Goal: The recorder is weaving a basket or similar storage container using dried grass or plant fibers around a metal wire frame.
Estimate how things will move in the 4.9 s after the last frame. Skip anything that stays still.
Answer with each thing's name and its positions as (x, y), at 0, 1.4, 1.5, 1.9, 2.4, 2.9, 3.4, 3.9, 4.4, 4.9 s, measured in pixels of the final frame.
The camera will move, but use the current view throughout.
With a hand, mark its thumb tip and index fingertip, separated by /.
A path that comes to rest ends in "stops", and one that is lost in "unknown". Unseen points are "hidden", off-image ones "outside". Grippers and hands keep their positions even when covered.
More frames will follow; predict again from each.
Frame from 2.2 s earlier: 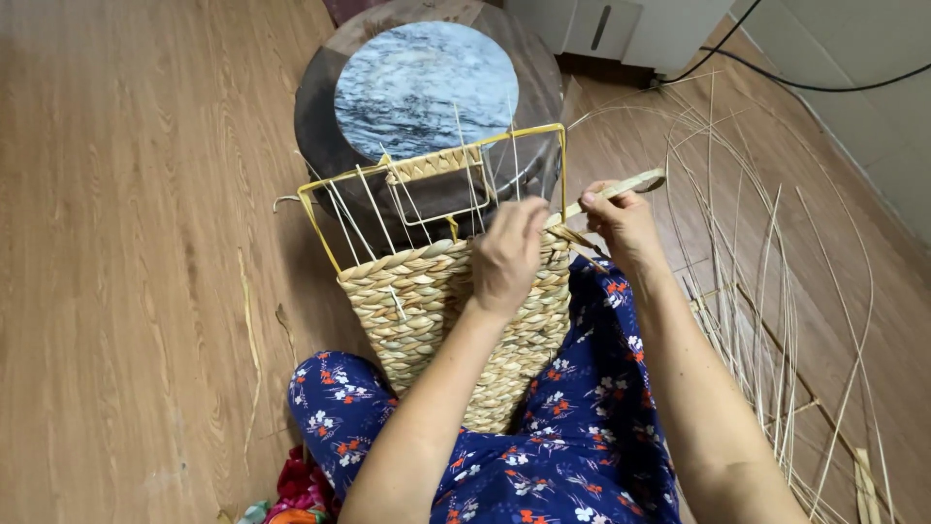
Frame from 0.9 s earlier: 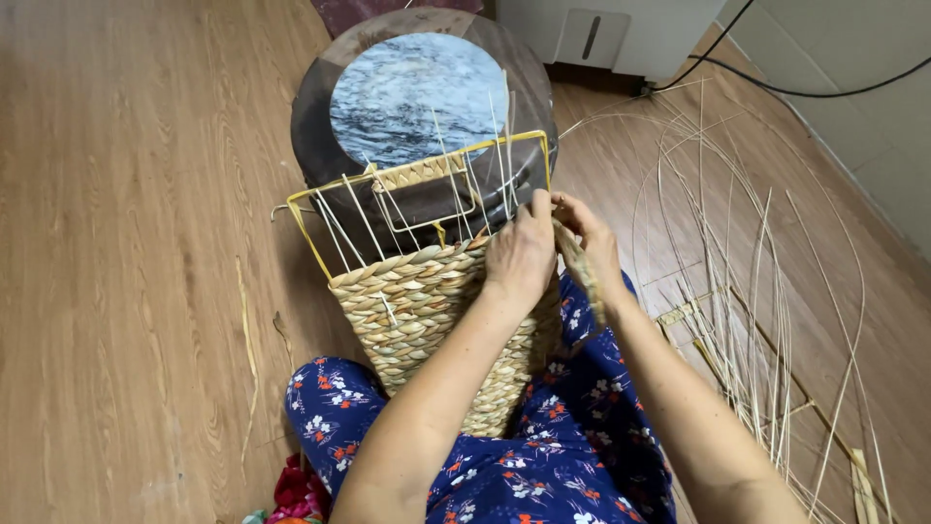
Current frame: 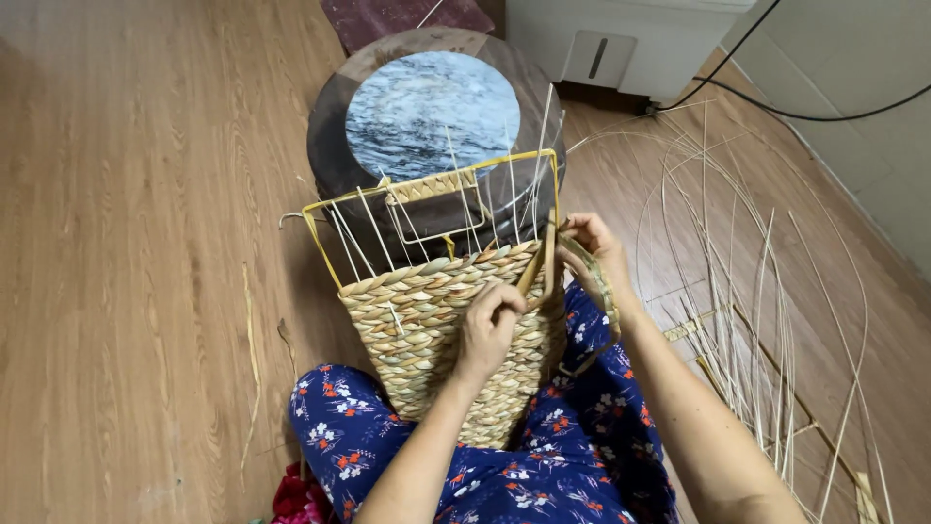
dried fiber weaving strands: (553, 262) (535, 276) (532, 275) (516, 302) (519, 301) (517, 286) (538, 277) (521, 305) (488, 297) (482, 277)
left hand: (510, 305)/(515, 297) (499, 342)/(514, 346) (499, 341)/(511, 348) (472, 380)/(472, 390) (503, 311)/(509, 309) (538, 228)/(539, 222) (557, 252)/(560, 234) (518, 258)/(508, 240) (519, 280)/(512, 254) (484, 241)/(499, 243)
right hand: (560, 244)/(563, 226) (849, 73)/(806, 62) (755, 127)/(726, 120) (564, 243)/(577, 200) (541, 243)/(541, 225) (552, 245)/(545, 215) (550, 236)/(544, 227) (546, 242)/(532, 220) (569, 215)/(562, 206) (521, 242)/(525, 229)

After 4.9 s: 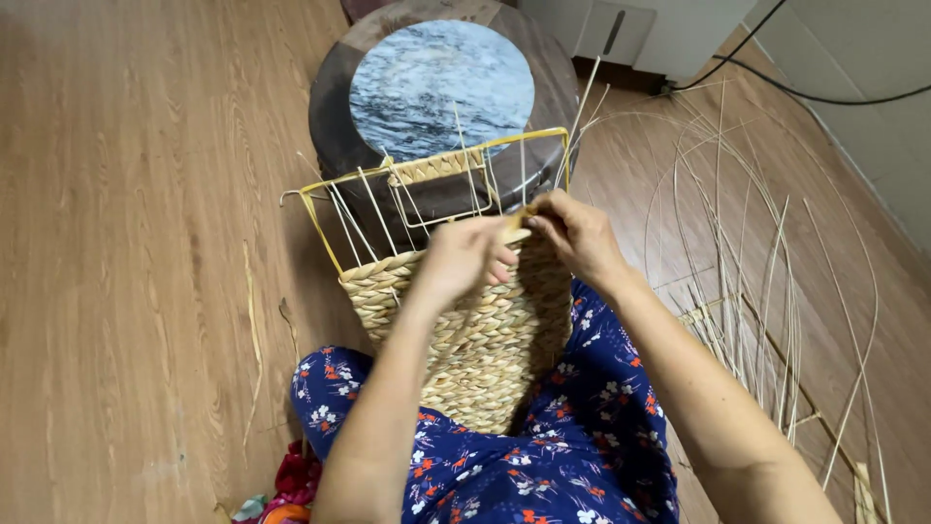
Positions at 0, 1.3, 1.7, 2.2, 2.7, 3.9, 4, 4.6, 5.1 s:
dried fiber weaving strands: (492, 255) (475, 266) (464, 264) (517, 279) (467, 305) stops
left hand: (495, 218)/(510, 219) (490, 257)/(490, 242) (464, 226)/(493, 227) (513, 260)/(505, 227) (441, 253)/(436, 251) (319, 478)/(313, 467) (309, 468)/(301, 460) (294, 516)/(275, 513) (279, 457)/(273, 465)
right hand: (532, 219)/(537, 206) (555, 208)/(548, 205) (512, 221)/(516, 211) (511, 225)/(505, 215) (499, 236)/(498, 215) (506, 211)/(509, 211) stops

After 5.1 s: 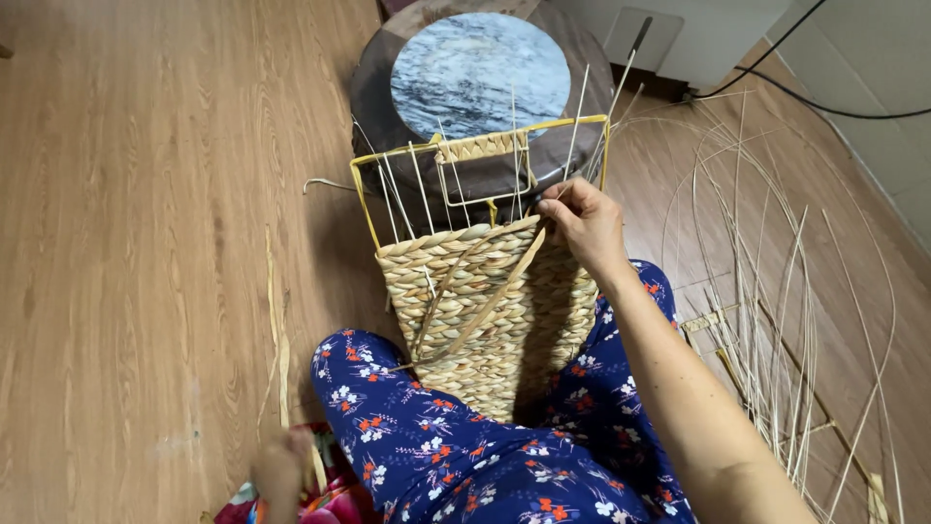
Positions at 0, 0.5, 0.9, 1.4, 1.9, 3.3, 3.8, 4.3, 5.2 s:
dried fiber weaving strands: (498, 294) (494, 295) (495, 294) (500, 289) (525, 257) (486, 256) (459, 184) (528, 257) (440, 263)
wide flat dried fiber strip: (317, 463) (408, 306) (418, 305) (403, 315) (396, 326) (482, 221) (416, 296) (428, 336) (420, 305)
left hand: (296, 433)/(289, 440) (383, 264)/(386, 233) (393, 236)/(385, 222) (373, 336)/(365, 334) (500, 274)/(510, 249) (495, 237)/(492, 227) (525, 221)/(516, 213) (539, 245)/(540, 231) (501, 249)/(505, 219)
right hand: (545, 201)/(548, 201) (546, 202)/(550, 202) (550, 201)/(555, 198) (557, 198)/(561, 196) (558, 213)/(562, 211) (528, 232)/(527, 205) (537, 211)/(538, 197) (535, 204)/(530, 198) (541, 201)/(539, 193)

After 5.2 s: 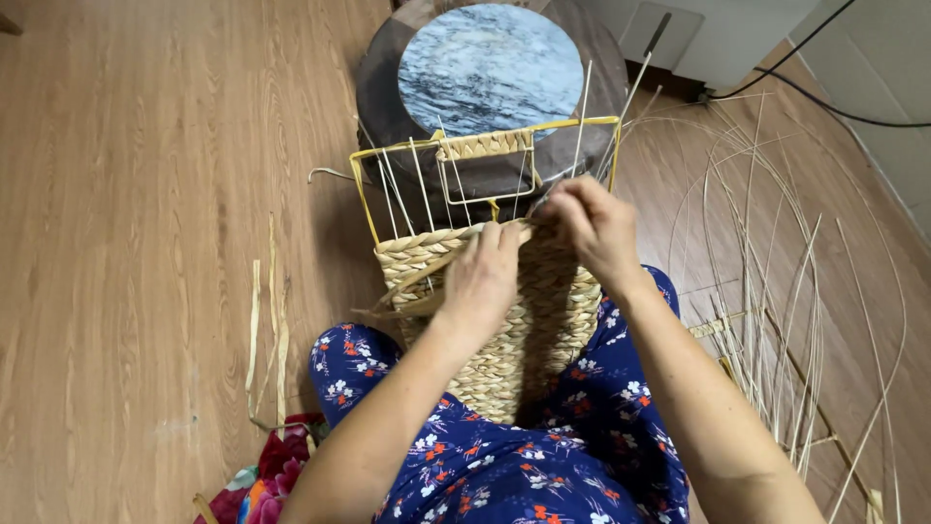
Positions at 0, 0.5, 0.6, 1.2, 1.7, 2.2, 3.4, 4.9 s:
woven basket on yellow wire frame: (489, 269) (486, 270) (487, 273) (490, 271) (498, 270) (513, 265) (525, 261) (522, 255)
dried fiber weaving strands: (444, 263) (481, 269) (483, 278) (507, 267) (514, 248) (520, 217) (428, 185) (614, 174)
wide flat dried fiber strip: (422, 304) (437, 200) (435, 220) (409, 247) (408, 247) (405, 254) (433, 316) (419, 332)
left hand: (506, 250)/(511, 221) (511, 233)/(498, 227) (511, 232)/(505, 231) (479, 240)/(477, 228) (527, 256)/(496, 238) (505, 223)/(518, 201) (492, 242)/(461, 195) (519, 193)/(522, 195)
right hand: (549, 204)/(547, 195) (514, 215)/(523, 205) (519, 215)/(525, 203) (516, 225)/(507, 211) (519, 207)/(526, 202) (549, 192)/(548, 187) (551, 202)/(560, 196) (547, 217)/(542, 192)

